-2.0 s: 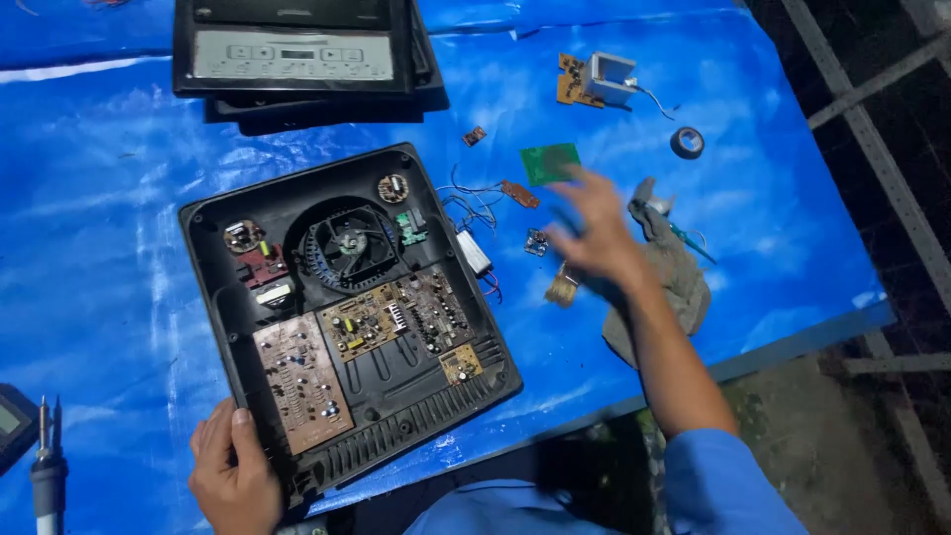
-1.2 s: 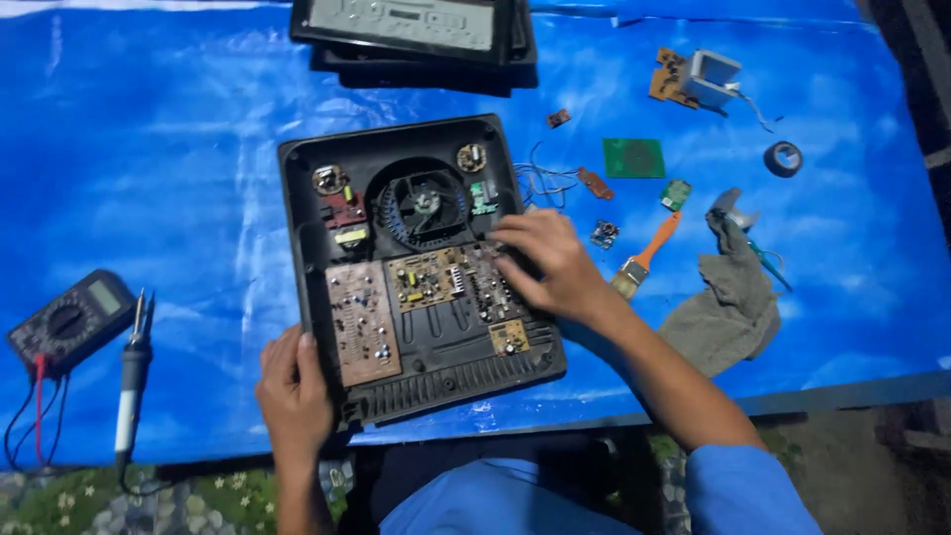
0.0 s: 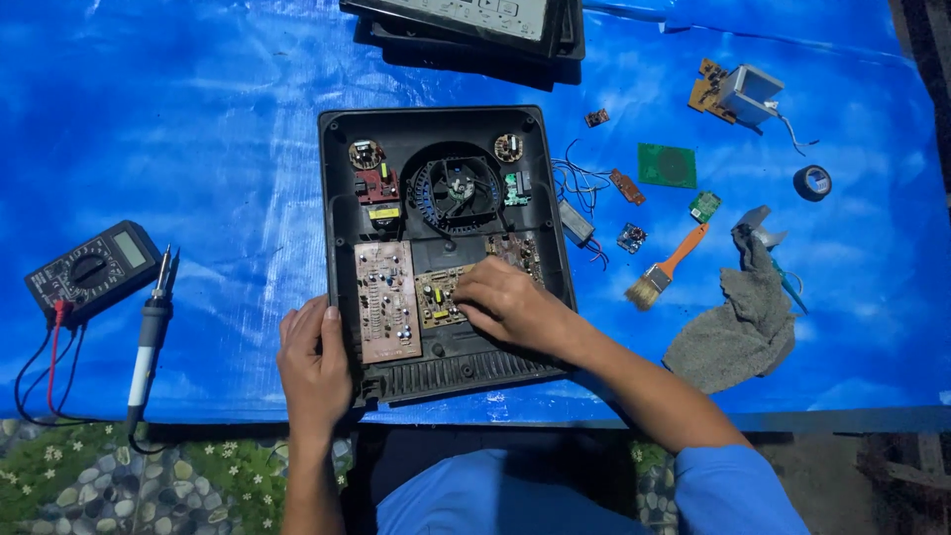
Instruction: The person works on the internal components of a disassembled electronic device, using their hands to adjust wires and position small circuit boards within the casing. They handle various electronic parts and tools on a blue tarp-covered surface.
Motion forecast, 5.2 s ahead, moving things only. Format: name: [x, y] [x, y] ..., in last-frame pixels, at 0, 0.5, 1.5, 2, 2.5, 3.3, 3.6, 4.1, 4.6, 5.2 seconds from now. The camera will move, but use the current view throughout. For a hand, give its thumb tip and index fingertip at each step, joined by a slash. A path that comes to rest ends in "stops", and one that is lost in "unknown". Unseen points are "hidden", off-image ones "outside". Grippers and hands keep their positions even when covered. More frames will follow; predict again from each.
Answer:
silver rectangular module with wires: [575, 223] [575, 223] [575, 223] [575, 223] [605, 188] [452, 253] [450, 254] hidden hidden hidden
left hand: [330, 309]/[342, 290] [330, 311]/[342, 292] [335, 312]/[339, 295] [335, 313]/[337, 294] [333, 314]/[336, 297] [326, 308]/[339, 289] [329, 310]/[345, 292] [343, 311]/[318, 282] [402, 307]/[384, 272] [418, 313]/[385, 274]
right hand: [462, 306]/[453, 295] [465, 328]/[457, 312] [619, 212]/[628, 195] [619, 200]/[645, 167] [602, 207]/[616, 183] [460, 266]/[458, 246] [459, 266]/[454, 242] [409, 265]/[400, 254] [410, 255]/[408, 251] [417, 276]/[410, 265]

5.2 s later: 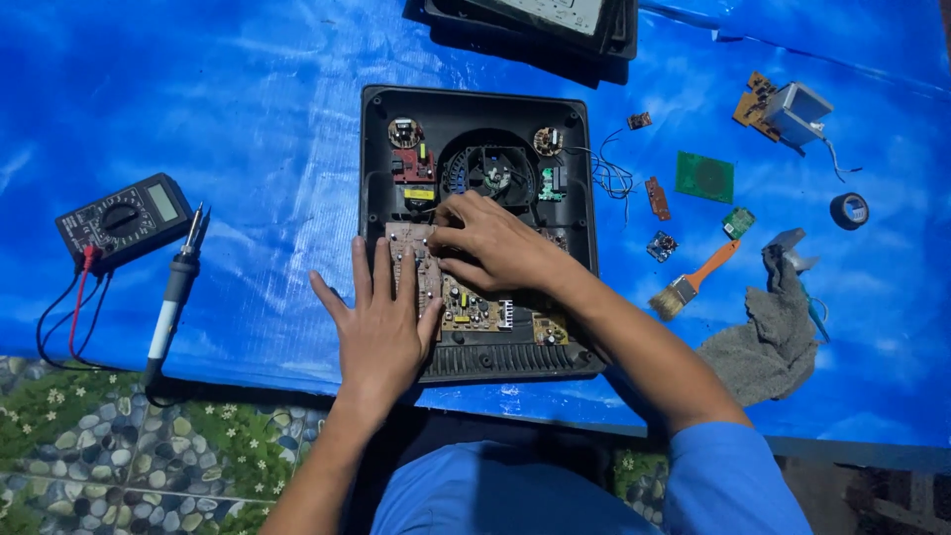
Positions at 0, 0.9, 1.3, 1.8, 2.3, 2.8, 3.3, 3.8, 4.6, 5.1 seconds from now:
right hand: [443, 260]/[437, 248] [454, 227]/[454, 208] [462, 210]/[463, 203] [484, 204]/[484, 203] [486, 205]/[484, 202] [485, 206]/[479, 195] [485, 209]/[480, 196] [486, 211]/[482, 197] [483, 203]/[473, 193] [498, 259]/[491, 229]

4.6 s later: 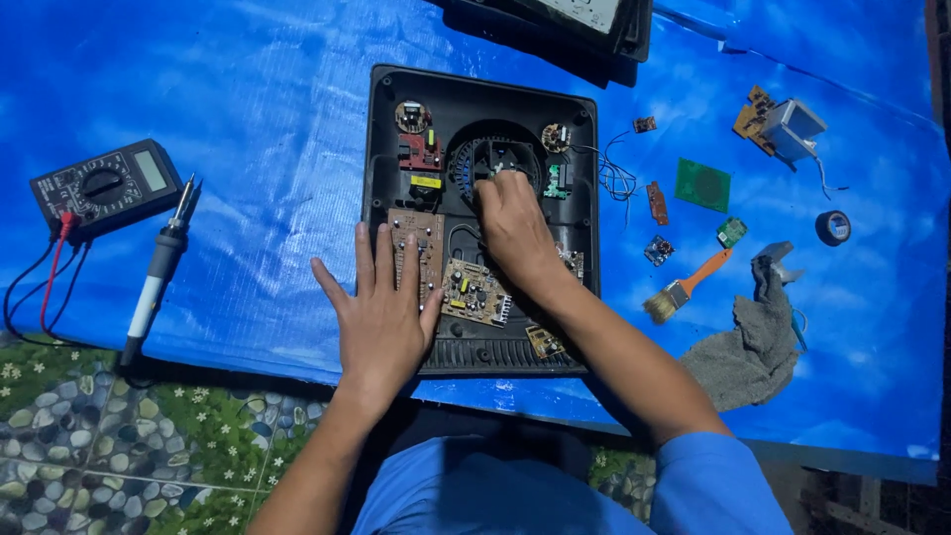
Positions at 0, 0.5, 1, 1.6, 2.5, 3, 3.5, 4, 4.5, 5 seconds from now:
right hand: [487, 196]/[478, 185] [497, 253]/[492, 223] [495, 250]/[483, 220] [463, 259]/[439, 244] [490, 310]/[476, 278] [473, 282]/[458, 248] [460, 254]/[448, 245] [463, 255]/[462, 247] [461, 220]/[465, 216] [467, 212]/[464, 210]

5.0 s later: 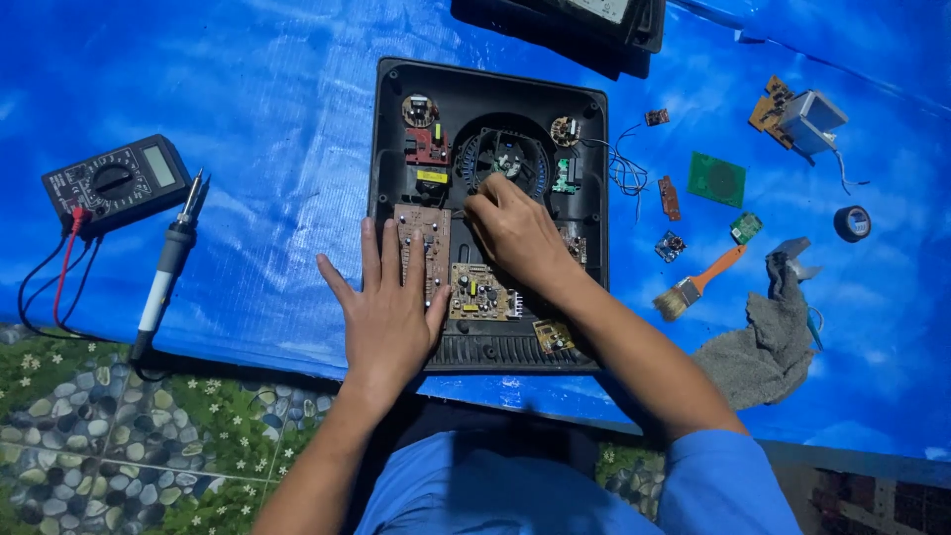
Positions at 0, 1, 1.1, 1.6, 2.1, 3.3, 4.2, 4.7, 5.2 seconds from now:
right hand: [473, 206]/[469, 204] [472, 216]/[464, 197] [491, 233]/[486, 199] [504, 243]/[498, 215] [510, 244]/[506, 211] [477, 208]/[479, 204] [477, 257]/[478, 254] stops

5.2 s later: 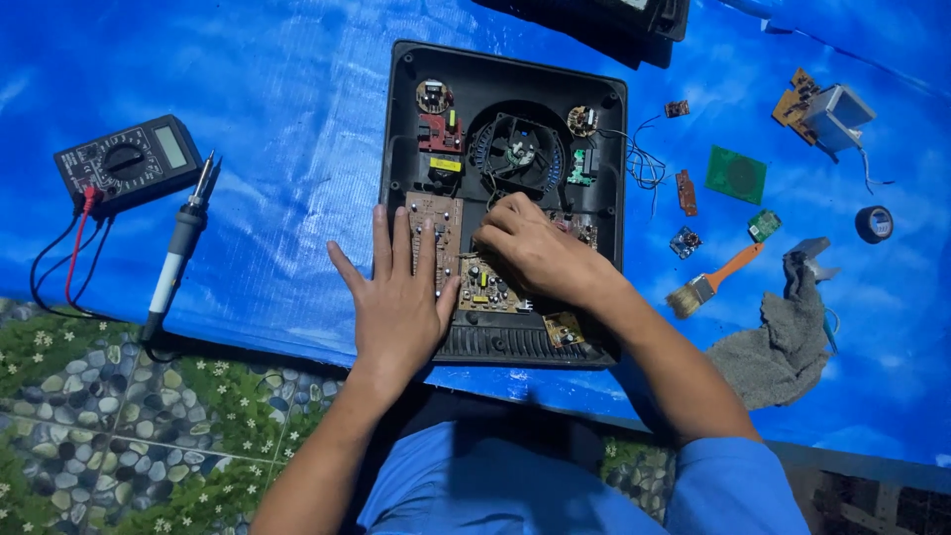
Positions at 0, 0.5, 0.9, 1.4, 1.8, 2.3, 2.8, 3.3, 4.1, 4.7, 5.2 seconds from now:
left hand: [457, 276]/[430, 223] [458, 276]/[431, 224] [459, 277]/[430, 224] [458, 278]/[430, 224] [458, 278]/[430, 224] [459, 278]/[429, 225] [459, 278]/[429, 226] [460, 277]/[436, 226] [504, 267]/[515, 220] [522, 275]/[515, 228] [526, 269]/[516, 219]
right hand: [490, 250]/[481, 244] [491, 254]/[485, 242] [490, 252]/[482, 242] [479, 245]/[472, 240] [522, 247]/[517, 209] [517, 243]/[506, 210] [527, 244]/[520, 213] [546, 239]/[545, 206] [584, 245]/[577, 237] [569, 240]/[567, 234] [562, 229]/[559, 211]

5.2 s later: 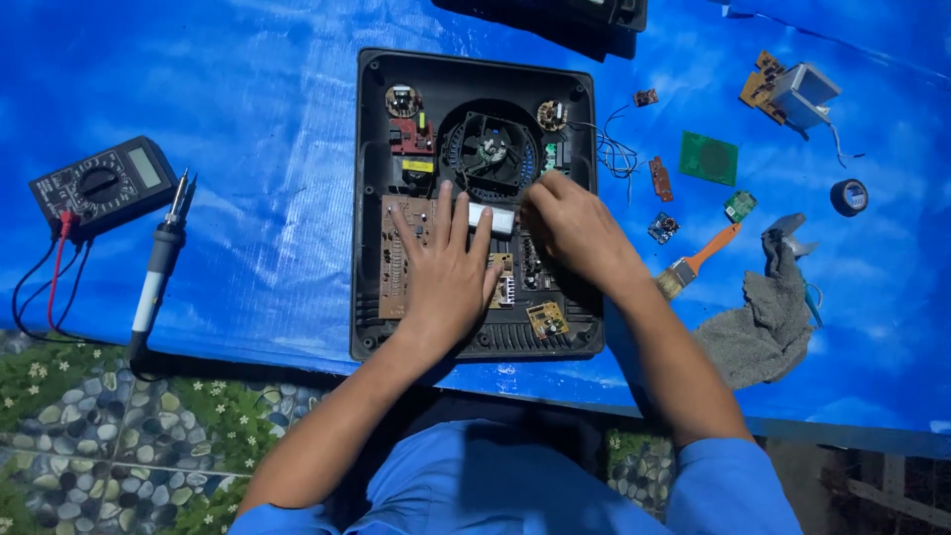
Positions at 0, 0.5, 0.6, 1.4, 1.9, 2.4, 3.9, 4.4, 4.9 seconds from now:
left hand: [501, 263]/[488, 215] [503, 260]/[488, 210] [507, 262]/[489, 210] [521, 262]/[484, 213] stops
right hand: [535, 222]/[530, 205] [527, 198]/[521, 191] [525, 199]/[519, 191] [525, 205]/[519, 193] [522, 197]/[516, 199] [531, 203]/[529, 197] [522, 192]/[515, 185] stops

